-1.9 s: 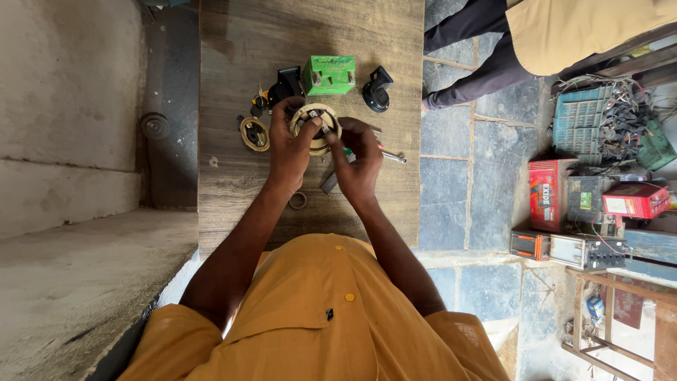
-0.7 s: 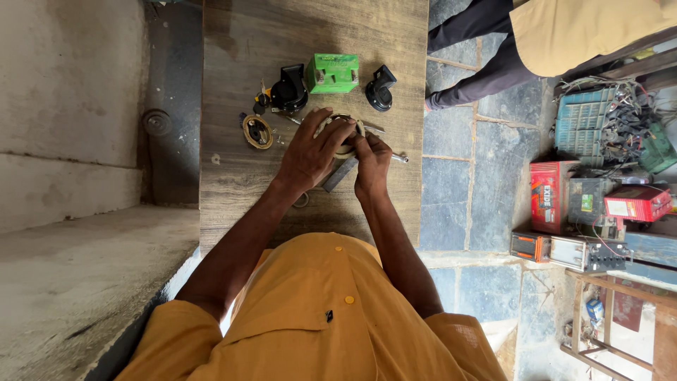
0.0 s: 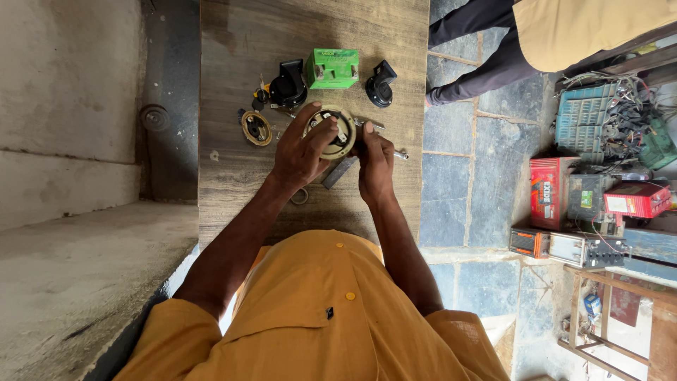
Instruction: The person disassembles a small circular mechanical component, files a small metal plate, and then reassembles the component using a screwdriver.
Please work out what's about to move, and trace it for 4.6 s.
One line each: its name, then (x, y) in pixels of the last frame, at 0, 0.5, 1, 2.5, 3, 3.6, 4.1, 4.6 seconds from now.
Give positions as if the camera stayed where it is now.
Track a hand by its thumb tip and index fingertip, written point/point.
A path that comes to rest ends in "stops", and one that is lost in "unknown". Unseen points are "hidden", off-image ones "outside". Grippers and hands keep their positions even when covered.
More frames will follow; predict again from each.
round brass-rimmed horn housing: (331, 132) (335, 131) (289, 112) (274, 96) (276, 94) (289, 82) (285, 77) (279, 76)
green-handled screwdriver: hidden hidden (334, 137) (327, 154) (328, 153) (336, 150) (336, 146) (339, 141)
left hand: (337, 143)/(332, 130) (351, 141)/(340, 129) (306, 116)/(292, 98) (291, 102)/(277, 88) (293, 99)/(278, 88) (309, 87)/(290, 69) (304, 88)/(288, 72) (301, 82)/(283, 69)
right hand: (369, 127)/(351, 143) (371, 135)/(354, 147) (338, 149)/(342, 135) (336, 178)/(337, 159) (337, 174)/(339, 160) (345, 179)/(349, 170) (344, 178)/(360, 172) (348, 171)/(361, 160)

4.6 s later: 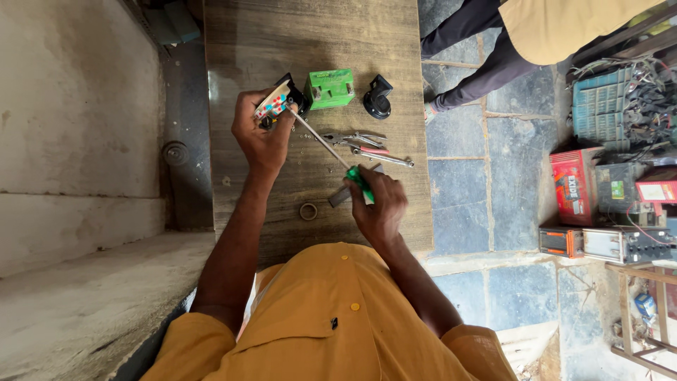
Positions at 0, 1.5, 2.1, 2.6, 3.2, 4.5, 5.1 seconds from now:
round brass-rimmed horn housing: (273, 102) (277, 107) (285, 111) (289, 110) (286, 110) (355, 163) (365, 164)
green-handled screwdriver: (335, 155) (336, 157) (341, 172) (341, 166) (342, 159) (392, 125) (395, 113)
left hand: (294, 105)/(276, 94) (296, 111)/(279, 100) (303, 116)/(288, 104) (306, 115)/(290, 104) (302, 112)/(286, 100) (351, 160)/(373, 150) (365, 183)/(352, 152)
right hand: (346, 182)/(357, 170) (349, 181)/(359, 158) (347, 192)/(351, 174) (357, 186)/(356, 173) (360, 180)/(369, 163) (373, 142)/(361, 121) (375, 134)/(351, 130)

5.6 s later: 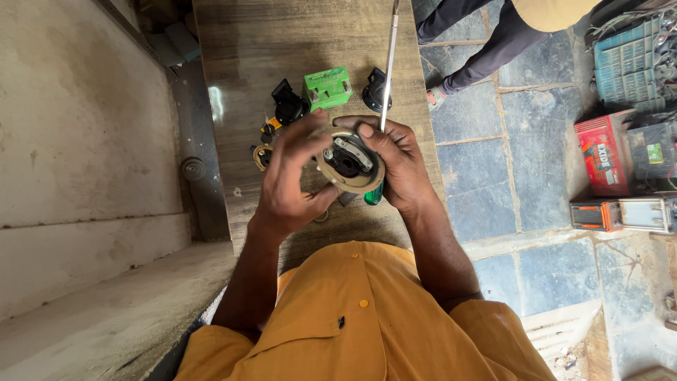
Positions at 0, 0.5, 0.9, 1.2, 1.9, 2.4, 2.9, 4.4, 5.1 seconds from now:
round brass-rimmed horn housing: (350, 162) (320, 131) (326, 134) (326, 135) (297, 125) (287, 132) (305, 127) (325, 144) (328, 146)
green-handled screwdriver: (385, 104) (365, 104) (361, 118) (357, 111) (344, 101) (336, 173) (385, 107) (375, 126) (366, 153)
left hand: (355, 188)/(327, 135) (344, 166)/(308, 104) (349, 163)/(314, 109) (346, 163)/(316, 111) (327, 143)/(291, 102) (253, 122)/(264, 95) (288, 133)/(289, 114) (326, 162)/(315, 135) (323, 162)/(318, 134)
right hand: (364, 130)/(344, 123) (355, 127)/(357, 107) (341, 141)/(341, 121) (337, 142)/(337, 127) (336, 127)/(337, 117) (339, 179)/(340, 174) (362, 124)/(363, 122) (334, 144)/(340, 133) (334, 146)/(339, 134)

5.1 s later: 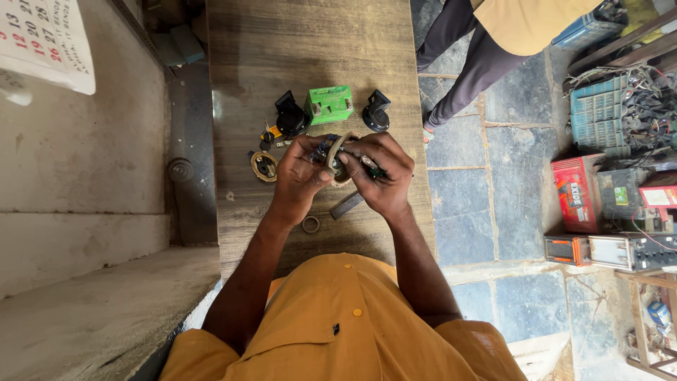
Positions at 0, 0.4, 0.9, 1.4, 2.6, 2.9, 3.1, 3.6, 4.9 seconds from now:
round brass-rimmed horn housing: (335, 158) (337, 157) (339, 159) (341, 158) (322, 145) (290, 137) (267, 126) (266, 126) (273, 114)
green-handled screwdriver: (371, 167) (377, 169) (379, 171) (379, 171) (364, 156) (352, 180) (327, 165) (312, 177) (323, 166)
left hand: (329, 172)/(326, 145) (331, 174)/(328, 146) (333, 176)/(331, 147) (334, 176)/(332, 148) (320, 148)/(314, 133) (304, 137)/(282, 127) (285, 128)/(262, 119) (284, 126)/(260, 121) (289, 114)/(265, 111)
right hand: (342, 158)/(348, 146) (344, 159)/(352, 149) (346, 161)/(355, 148) (347, 161)/(357, 156) (349, 148)/(344, 151) (354, 165)/(352, 156) (333, 190)/(336, 162) (321, 201)/(319, 173) (334, 191)/(341, 179)

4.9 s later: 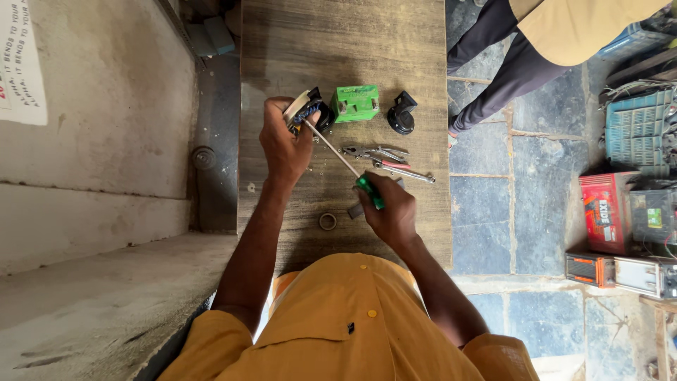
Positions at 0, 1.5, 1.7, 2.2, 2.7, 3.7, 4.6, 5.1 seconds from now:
round brass-rimmed horn housing: (301, 110) (315, 122) (318, 128) (319, 137) (318, 138) (329, 149) (338, 150) (340, 152)
green-handled screwdriver: (347, 165) (355, 174) (355, 184) (355, 189) (358, 198) (407, 136) (386, 148) (384, 154)
left hand: (318, 111)/(294, 106) (333, 127)/(308, 116) (334, 133)/(309, 122) (337, 140)/(313, 130) (332, 140)/(309, 127) (302, 125)/(344, 123) (322, 134)/(340, 122) (347, 146)/(336, 126)
right hand: (357, 191)/(364, 179) (362, 196)/(369, 179) (367, 193)/(357, 193) (364, 202)/(364, 191) (361, 207)/(361, 203) (385, 138)/(382, 134) (356, 155)/(357, 155) (362, 151)/(358, 154)

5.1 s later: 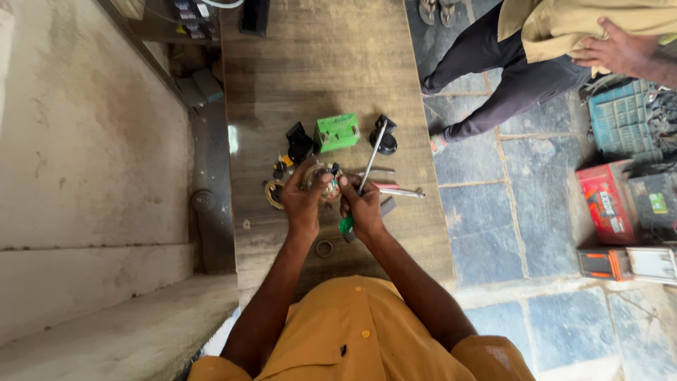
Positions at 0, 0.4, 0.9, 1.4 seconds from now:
round brass-rimmed horn housing: (323, 182) (288, 168) (275, 168) (279, 168)
green-handled screwdriver: (365, 178) (358, 202) (325, 203) (330, 199)
left hand: (327, 175)/(315, 158) (305, 166)/(287, 148) (292, 167)/(279, 148) (293, 167)/(280, 147)
right hand: (344, 178)/(341, 181) (356, 190)/(352, 190) (338, 218)/(335, 200) (342, 214)/(337, 199)

